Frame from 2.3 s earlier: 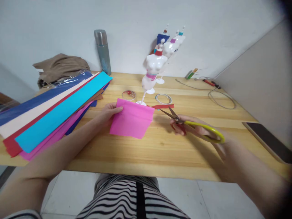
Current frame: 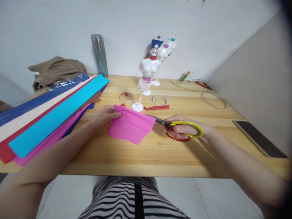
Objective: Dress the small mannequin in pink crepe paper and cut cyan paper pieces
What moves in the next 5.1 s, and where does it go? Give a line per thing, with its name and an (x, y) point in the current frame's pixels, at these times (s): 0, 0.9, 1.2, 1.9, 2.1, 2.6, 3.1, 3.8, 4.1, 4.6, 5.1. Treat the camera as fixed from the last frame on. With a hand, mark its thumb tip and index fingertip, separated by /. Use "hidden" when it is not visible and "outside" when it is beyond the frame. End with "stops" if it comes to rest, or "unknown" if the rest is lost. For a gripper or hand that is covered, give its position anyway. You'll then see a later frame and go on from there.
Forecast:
left hand: (123, 114)/(123, 113) (124, 114)/(124, 113) (124, 114)/(124, 113) (125, 117)/(125, 116) (125, 117)/(125, 116) (126, 119)/(126, 118) (126, 119)/(127, 118) (128, 118)/(128, 120) (129, 119)/(129, 121) (119, 105)/(126, 118) (126, 111)/(120, 121)
right hand: (171, 130)/(166, 133) (179, 129)/(168, 135) (178, 129)/(169, 135) (172, 126)/(164, 132) (172, 125)/(165, 132) (171, 125)/(166, 133) (170, 126)/(166, 133) (172, 127)/(163, 133) (170, 125)/(162, 132) (171, 121)/(163, 129) (169, 122)/(164, 131)

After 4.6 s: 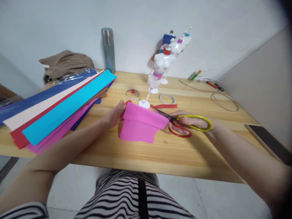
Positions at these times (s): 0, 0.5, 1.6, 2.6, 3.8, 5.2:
scissors with yellow and red handles: (181, 122) (182, 122) (184, 121) (189, 116) (193, 104) (180, 103)
pink crepe paper sheet: (142, 123) (142, 125) (144, 127) (136, 110) (141, 110) (148, 112)
left hand: (128, 100)/(133, 114) (134, 107)/(127, 117) (135, 113)/(131, 118) (127, 97)/(125, 97) (134, 94)/(135, 93) (144, 99)/(140, 98)
right hand: (181, 120)/(171, 127) (179, 120)/(172, 129) (178, 118)/(169, 127) (183, 122)/(167, 113) (182, 107)/(181, 95) (176, 103)/(171, 94)

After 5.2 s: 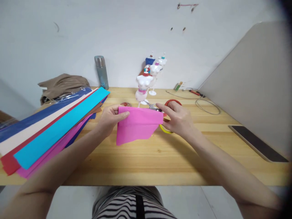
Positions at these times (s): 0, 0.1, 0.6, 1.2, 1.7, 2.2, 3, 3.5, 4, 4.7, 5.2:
scissors with yellow and red handles: (165, 113) (165, 113) (165, 113) (165, 113) (164, 113) (164, 112) (164, 113) (166, 111) (167, 113) (163, 108) (158, 105)
left hand: (132, 113)/(129, 112) (132, 113)/(130, 112) (132, 115)/(130, 114) (134, 115)/(132, 114) (133, 115)/(132, 114) (132, 115)/(132, 114) (135, 115)/(133, 117) (136, 117)/(134, 120) (136, 118)/(135, 119) (133, 115)/(129, 120) (132, 116)/(130, 118)
right hand: (162, 113)/(156, 106) (162, 113)/(156, 106) (161, 112)/(157, 108) (163, 111)/(156, 108) (160, 112)/(154, 109) (159, 113)/(155, 110) (159, 114)/(155, 112) (161, 114)/(155, 111) (163, 113)/(158, 111) (159, 112)/(152, 107) (152, 110)/(149, 105)

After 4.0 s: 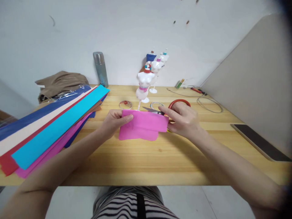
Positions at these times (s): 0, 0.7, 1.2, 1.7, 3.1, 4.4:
scissors with yellow and red handles: (169, 112) (164, 106) (160, 103) (160, 104) (159, 105) (158, 107)
pink crepe paper sheet: (142, 125) (141, 119) (138, 118) (139, 118) (138, 118) (137, 125)
left hand: (137, 117)/(135, 118) (133, 114)/(129, 119) (132, 115)/(131, 117) (134, 114)/(129, 119) (134, 114)/(131, 118) (136, 117)/(135, 118)
right hand: (165, 112)/(159, 109) (160, 111)/(153, 105) (153, 108)/(150, 103) (159, 106)/(151, 105) (157, 107)/(151, 105) (155, 109)/(150, 106)

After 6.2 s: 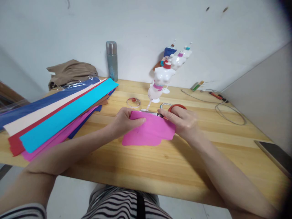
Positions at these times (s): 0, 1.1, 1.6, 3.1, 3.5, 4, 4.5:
scissors with yellow and red handles: (166, 113) (170, 111) (170, 112) (166, 113) (163, 114) (172, 138) (161, 145)
pink crepe paper sheet: (148, 129) (149, 124) (150, 124) (150, 130) (152, 133) (134, 118) (126, 123)
left hand: (146, 122)/(135, 127) (145, 115)/(136, 122) (144, 115)/(141, 120) (146, 119)/(147, 125) (148, 123)/(147, 129) (127, 99)/(125, 102) (134, 114)/(131, 116)
right hand: (165, 113)/(159, 111) (168, 112)/(160, 110) (166, 114)/(160, 110) (166, 113)/(158, 110) (164, 113)/(156, 112) (161, 126)/(156, 129) (148, 122)/(145, 115)

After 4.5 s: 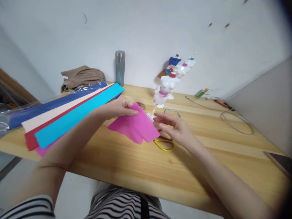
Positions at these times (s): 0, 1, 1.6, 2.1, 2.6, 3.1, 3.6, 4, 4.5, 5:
pink crepe paper sheet: (134, 125) (142, 131) (151, 118) (154, 104) (152, 106) (175, 136) (167, 131) (155, 121) (148, 103) (149, 95)
left hand: (141, 117)/(138, 118) (147, 120)/(147, 119) (152, 115)/(148, 115) (152, 91)/(146, 94) (150, 90)/(146, 91) (146, 97)/(147, 109) (176, 120)/(172, 119) (168, 101)/(162, 102) (153, 81)/(148, 84) (159, 68)/(148, 76)
right hand: (154, 126)/(150, 119) (151, 121)/(149, 103) (161, 105)/(164, 102) (170, 95)/(172, 98) (173, 95)/(173, 96) (180, 103)/(182, 105) (175, 117)/(175, 118) (177, 104)/(162, 103) (161, 108)/(164, 111) (169, 99)/(170, 111)

